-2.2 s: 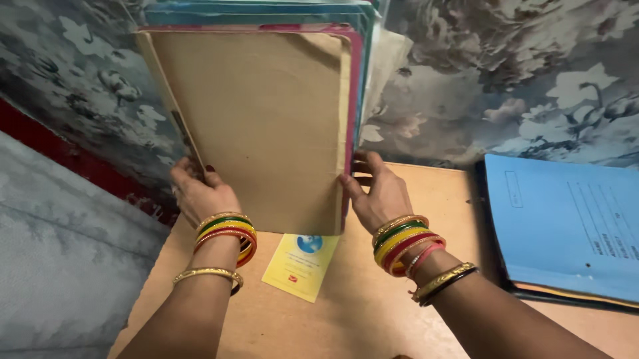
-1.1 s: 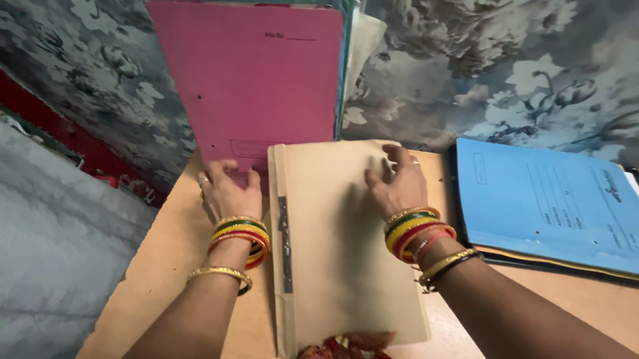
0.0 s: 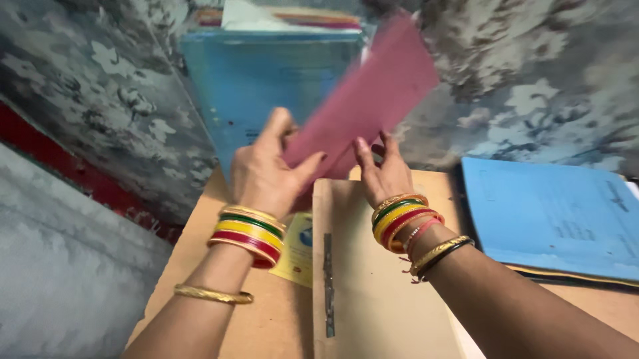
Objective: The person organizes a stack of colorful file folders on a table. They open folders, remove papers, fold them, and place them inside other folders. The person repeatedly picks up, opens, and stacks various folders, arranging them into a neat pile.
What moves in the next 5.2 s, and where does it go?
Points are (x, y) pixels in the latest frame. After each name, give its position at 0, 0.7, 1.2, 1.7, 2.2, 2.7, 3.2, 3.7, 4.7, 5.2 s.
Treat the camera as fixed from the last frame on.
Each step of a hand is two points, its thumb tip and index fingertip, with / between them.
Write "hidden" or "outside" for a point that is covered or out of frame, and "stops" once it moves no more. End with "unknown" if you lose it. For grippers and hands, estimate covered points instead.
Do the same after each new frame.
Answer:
pink folder: (359, 110) outside (606, 184) (553, 227) (533, 225) (543, 222) (539, 226) (572, 235) stops
faded blue folder: (265, 95) (265, 95) (265, 95) (265, 95) (265, 95) (265, 95) (265, 95) (265, 95) (297, 136) (448, 76)
left hand: (319, 158)/(289, 129) outside (604, 201)/(604, 132) (512, 298)/(509, 224) (502, 292)/(478, 214) (473, 201)/(431, 208) (480, 217)/(434, 200) (314, 181)/(301, 157) (282, 154)/(223, 147) (434, 85)/(359, 38)
right hand: (360, 141)/(386, 127) outside outside/(623, 222) (597, 265)/(591, 288) (581, 262)/outside (629, 239)/outside (592, 242)/outside (427, 173)/(432, 155) (361, 169)/(378, 149) (464, 131)/(470, 133)

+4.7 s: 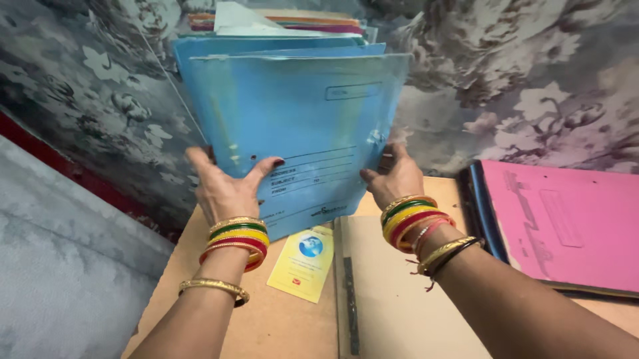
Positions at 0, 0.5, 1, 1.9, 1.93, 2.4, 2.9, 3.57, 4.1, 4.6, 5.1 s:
faded blue folder: (295, 140) (484, 73) (614, 134) (548, 219) (543, 219) (560, 224) (581, 221) stops
blue folder with white streak: (250, 47) (250, 47) (250, 47) (250, 47) (250, 47) (250, 47) (250, 47) (274, 138) (309, 160) (379, 171) (406, 177)
green folder with papers: hidden hidden hidden hidden hidden hidden hidden (305, 52) (296, 55) (357, 74) (374, 64)
left hand: (280, 159)/(218, 153) (444, 83)/(360, 34) (544, 140)/(476, 138) (479, 232)/(451, 220) (476, 235)/(450, 221) (453, 219)/(441, 206) (291, 180)/(291, 164) (274, 175)/(252, 151) (291, 161)/(219, 150) (361, 183)/(295, 154) (386, 181)/(292, 145)
right hand: (362, 172)/(379, 151) (472, 131)/(476, 133) outside (598, 211)/(621, 200) (596, 211)/(619, 201) (541, 196)/(556, 169) (370, 168)/(376, 134) (319, 175)/(335, 149) (378, 137)/(381, 138) (433, 146)/(443, 139) (426, 167)/(455, 140)

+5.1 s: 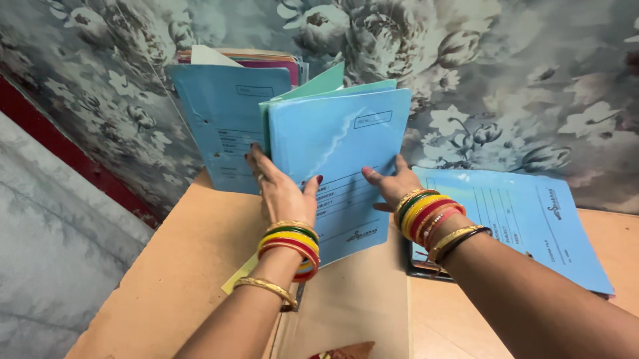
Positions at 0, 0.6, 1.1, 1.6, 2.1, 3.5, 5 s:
blue folder with white streak: (337, 175) (384, 156) (392, 160) (429, 114) (490, 84) (519, 181) (494, 222)
green folder with papers: (310, 90) (306, 158) (415, 279) stops
left hand: (319, 176)/(247, 142) (361, 190)/(330, 152) (391, 167)/(370, 162) (434, 114)/(397, 105) (512, 122)/(464, 124) (425, 190)/(393, 158) (409, 194)/(394, 193)
right hand: (362, 171)/(395, 154) (371, 190)/(399, 177) (402, 195)/(425, 188) (516, 158)/(454, 170) (560, 164)/(517, 172) (581, 223)/(582, 207) (566, 226)/(565, 230)

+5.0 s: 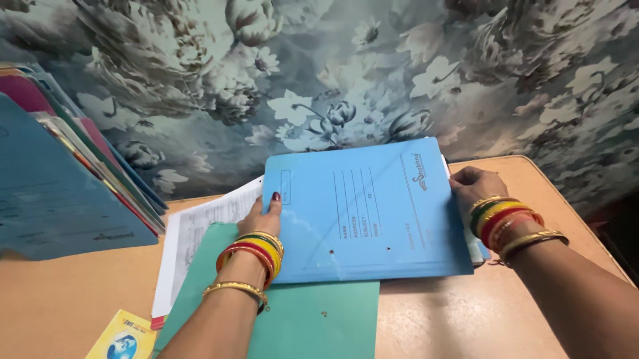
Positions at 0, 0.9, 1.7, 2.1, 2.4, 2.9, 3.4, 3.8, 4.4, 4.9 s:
blue folder with white streak: (361, 211) (363, 214) (349, 224) stops
green folder with papers: (290, 304) (290, 304) (282, 306) (280, 306) (286, 306) (258, 310) (269, 314) (263, 312) (61, 318) outside
left hand: (276, 199)/(267, 199) (280, 214)/(263, 212) (207, 258)/(155, 279) (215, 273)/(196, 296) (232, 280)/(187, 272) (191, 284)/(165, 270) (192, 299)/(163, 321) (187, 302)/(192, 319) (8, 271)/outside outside
right hand: (451, 182)/(453, 185) (450, 183)/(453, 187) (310, 215)/(307, 188) (281, 240)/(283, 215) (281, 239)/(289, 213) (241, 265)/(256, 219) (250, 277)/(258, 225) (251, 258)/(261, 219) (178, 178)/(233, 104) (209, 182)/(202, 161)

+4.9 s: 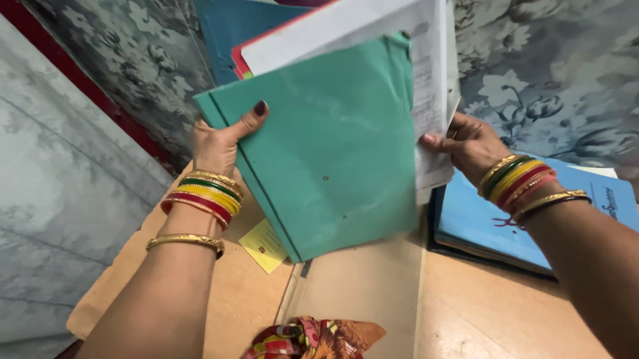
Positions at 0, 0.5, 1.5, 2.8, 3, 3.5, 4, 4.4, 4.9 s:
green folder with papers: (319, 150) (332, 150) (336, 140) (394, 161) (431, 176) (495, 209) (495, 221) (507, 221) (509, 217)
left hand: (265, 110)/(254, 107) (303, 136)/(289, 121) (294, 157)/(287, 146) (337, 165)/(345, 170) (384, 173)/(390, 179) (483, 210)/(500, 234) (483, 229)/(472, 248) (446, 204)/(418, 200) (452, 212)/(413, 185)
right hand: (427, 137)/(419, 119) (411, 164)/(414, 135) (409, 176)/(417, 149) (446, 100)/(459, 100) (481, 99)/(501, 114) (526, 243)/(534, 200) (543, 251)/(543, 215) (557, 245)/(599, 236) (565, 237)/(585, 223)

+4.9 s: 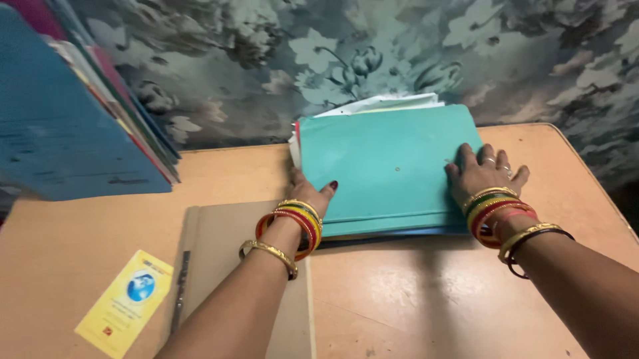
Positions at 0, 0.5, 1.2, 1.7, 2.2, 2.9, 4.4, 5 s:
green folder with papers: (389, 170) (409, 152) stops
blue folder with loose paper: (60, 115) (60, 115) (99, 124) (107, 139) (218, 161) (333, 87) (409, 153) (409, 153)
left hand: (334, 186)/(292, 169) (182, 156)/(166, 132) outside outside (87, 181)/(85, 158) (265, 125)/(246, 126) (252, 186)/(245, 170) (2, 112)/outside
right hand: (449, 167)/(464, 145) (318, 145)/(316, 104) (59, 83)/(24, 12) (80, 101)/(96, 37) (248, 183)/(262, 159) (432, 128)/(456, 100) (365, 161)/(363, 137) (109, 102)/(58, 39)

